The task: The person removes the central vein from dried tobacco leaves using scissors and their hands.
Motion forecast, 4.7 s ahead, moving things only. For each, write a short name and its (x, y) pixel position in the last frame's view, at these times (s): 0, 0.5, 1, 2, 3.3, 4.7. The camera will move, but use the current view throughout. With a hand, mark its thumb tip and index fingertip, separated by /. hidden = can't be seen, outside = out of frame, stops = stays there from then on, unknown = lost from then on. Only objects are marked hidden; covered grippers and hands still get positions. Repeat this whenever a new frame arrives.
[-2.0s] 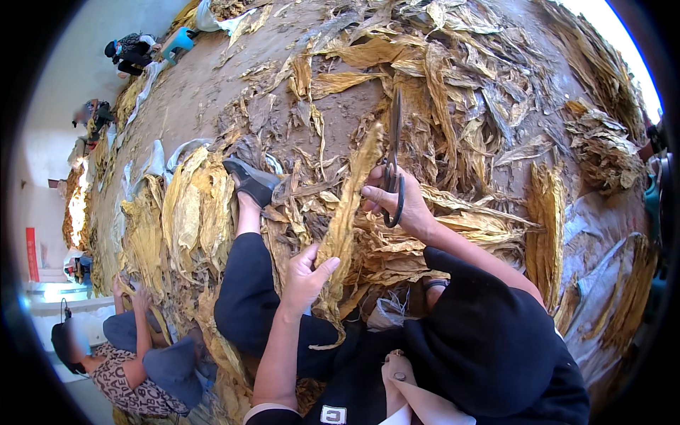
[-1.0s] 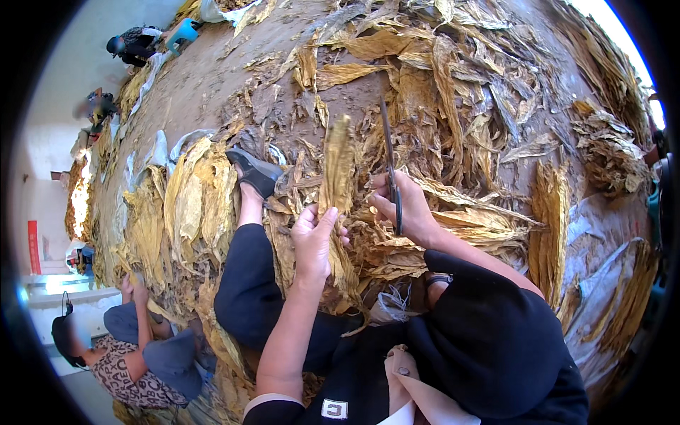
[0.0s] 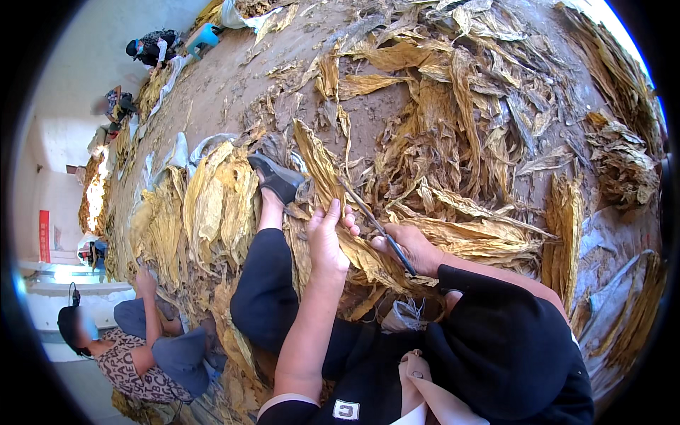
large dark-handled scissors: (380, 229) (383, 215) (387, 216) (411, 184) (525, 194) (533, 222)
narrow yellow-brown tobacco leaf: (331, 202) (338, 200) (357, 208) (331, 235) (448, 209) (448, 209)
left hand: (334, 201)/(337, 200) (345, 214)/(345, 212) (359, 216)/(358, 216) (267, 188)/(277, 183) (397, 226)/(398, 217) (367, 78)/(371, 82)
right hand: (371, 239)/(386, 244) (372, 231)/(389, 222) (377, 228)/(389, 227) (399, 215)/(404, 214) (516, 211)/(525, 208) (518, 239)/(525, 234)

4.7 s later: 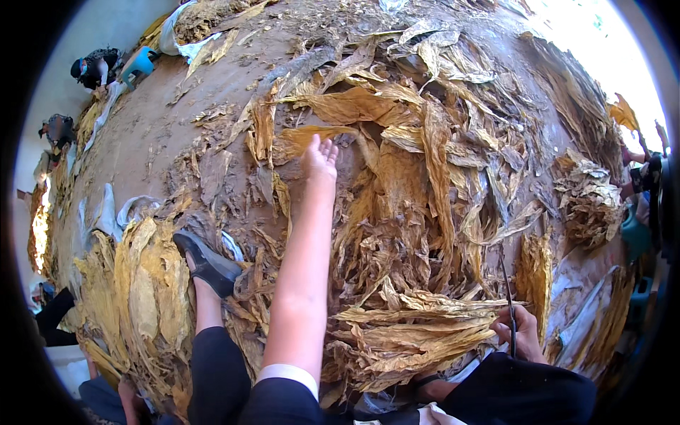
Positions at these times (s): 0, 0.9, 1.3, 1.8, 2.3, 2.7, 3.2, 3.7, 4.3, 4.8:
large dark-handled scissors: (510, 306) (445, 329) (388, 305) (357, 349) (427, 285) (437, 280) (468, 281) (479, 292) (464, 298) (466, 303)
broad golden tobacco leaf: (305, 139) (298, 313) (360, 333) (318, 338) (340, 322) (357, 316) (376, 324) (405, 319) (398, 315) (406, 314)
left hand: (311, 135)/(316, 138) (300, 346)/(292, 336) (372, 361)/(359, 353) (278, 311)/(270, 296) (261, 315)/(267, 302) (269, 310)/(279, 298) (269, 320)/(277, 309) (321, 328)/(324, 329) (317, 336)/(305, 330) (429, 311)/(422, 289)
right hand: (494, 326)/(500, 317) (430, 351)/(435, 335) (376, 335)/(386, 324) (383, 359)/(390, 338) (420, 312)/(427, 300) (432, 308)/(441, 295) (462, 306)/(470, 296) (480, 308)/(484, 299) (472, 316)/(478, 302) (471, 321)/(478, 307)

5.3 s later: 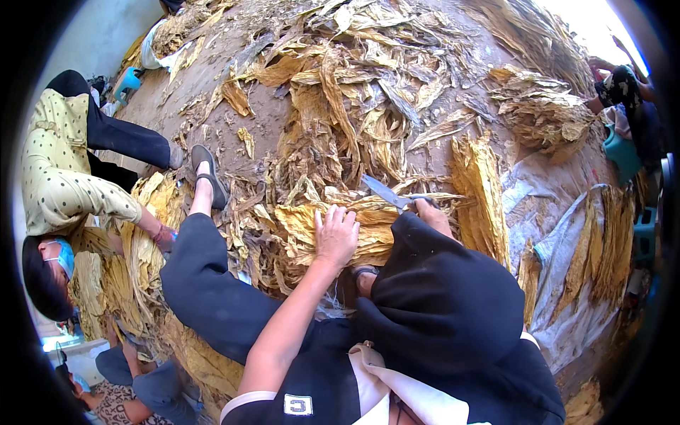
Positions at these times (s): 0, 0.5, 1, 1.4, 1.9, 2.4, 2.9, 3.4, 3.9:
large dark-handled scissors: (401, 202) (373, 197) (381, 200) (389, 201) (395, 213) (390, 213) (388, 212) (390, 206) (375, 161)
long slender golden tobacco leaf: (337, 108) (337, 108) (337, 108) (337, 108) (337, 108) (337, 108) (322, 98) (254, 144) (295, 152)
left hand: (358, 226)/(352, 214) (357, 214)/(351, 206) (357, 214)/(352, 214) (333, 171)/(332, 176) (301, 122)/(288, 123) (311, 116)/(297, 113) (332, 104)/(327, 108) (255, 127)/(256, 123) (286, 140)/(289, 139)
right hand: (404, 217)/(414, 210) (379, 210)/(388, 198) (386, 213)/(392, 203) (384, 216)/(395, 206) (389, 227)/(399, 216) (387, 226)/(396, 217) (385, 228)/(395, 216) (385, 221)/(396, 212) (363, 179)/(369, 172)

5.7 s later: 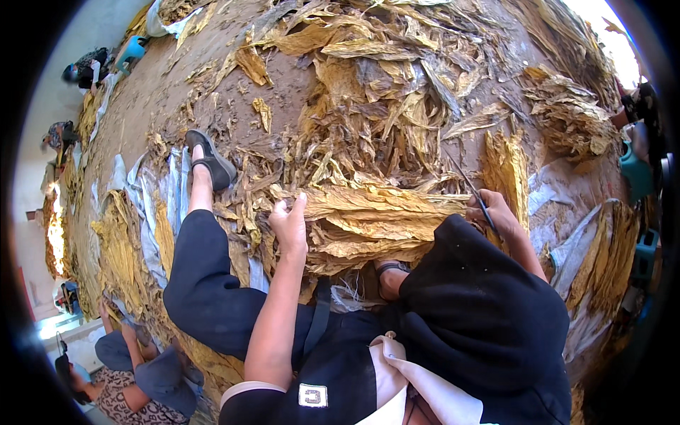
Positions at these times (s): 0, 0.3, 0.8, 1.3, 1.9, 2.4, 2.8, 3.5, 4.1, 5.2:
large dark-handled scissors: (479, 200) (479, 179) (412, 216) (380, 230) (372, 235) (361, 235) (374, 226) (397, 189) (423, 193) (418, 197)
long slender golden tobacco leaf: (377, 204) (374, 203) (372, 198) (373, 202) (376, 205) (372, 200) (344, 192) (355, 184) stops
bunch of dried tobacco leaves: (338, 83) (338, 83) (338, 83) (338, 83) (338, 83) (338, 83) (338, 83) (338, 83) (338, 83) (293, 51)
left hand: (300, 193)/(297, 195) (297, 191)/(307, 199) (296, 188)/(306, 195) (302, 191)/(313, 199) (302, 201)/(311, 207) (288, 201)/(299, 208) (259, 185)/(269, 192) (233, 196)/(241, 198) (327, 104)/(316, 102) (295, 50)/(282, 52)
right hand: (468, 211)/(473, 208) (471, 199)/(484, 192) (419, 230)/(421, 236) (382, 231)/(386, 253) (368, 240)/(384, 262) (361, 239)/(373, 268) (367, 241)/(379, 238) (411, 197)/(415, 183) (424, 205)/(434, 194) (418, 211)/(426, 198)

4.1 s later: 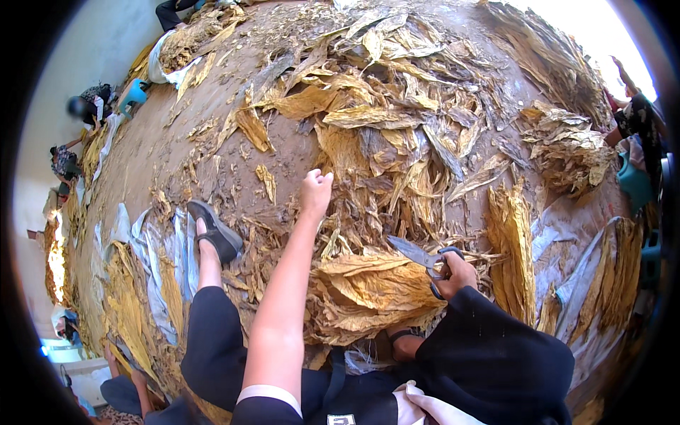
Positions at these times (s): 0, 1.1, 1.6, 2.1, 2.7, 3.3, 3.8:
large dark-handled scissors: (428, 261) (424, 265) (425, 269) (424, 273) (422, 272) (423, 275) (413, 274)
bunch of dried tobacco leaves: (342, 151) (291, 119) (299, 142) (293, 155) (293, 167) stops
thin pale yellow tobacco leaf: hidden hidden (277, 149) (272, 167) (268, 214) stops
left hand: (329, 174)/(317, 170) (294, 125)/(281, 123) (249, 192)/(240, 197) (269, 207)/(262, 202) (243, 227)/(245, 231) (260, 197)/(254, 195) (259, 210)/(250, 207)
right hand: (430, 273)/(439, 261) (424, 279)/(432, 265) (424, 283)/(430, 272) (426, 290)/(429, 277) (422, 290)/(426, 277) (423, 293)/(429, 280) (416, 293)/(421, 279)

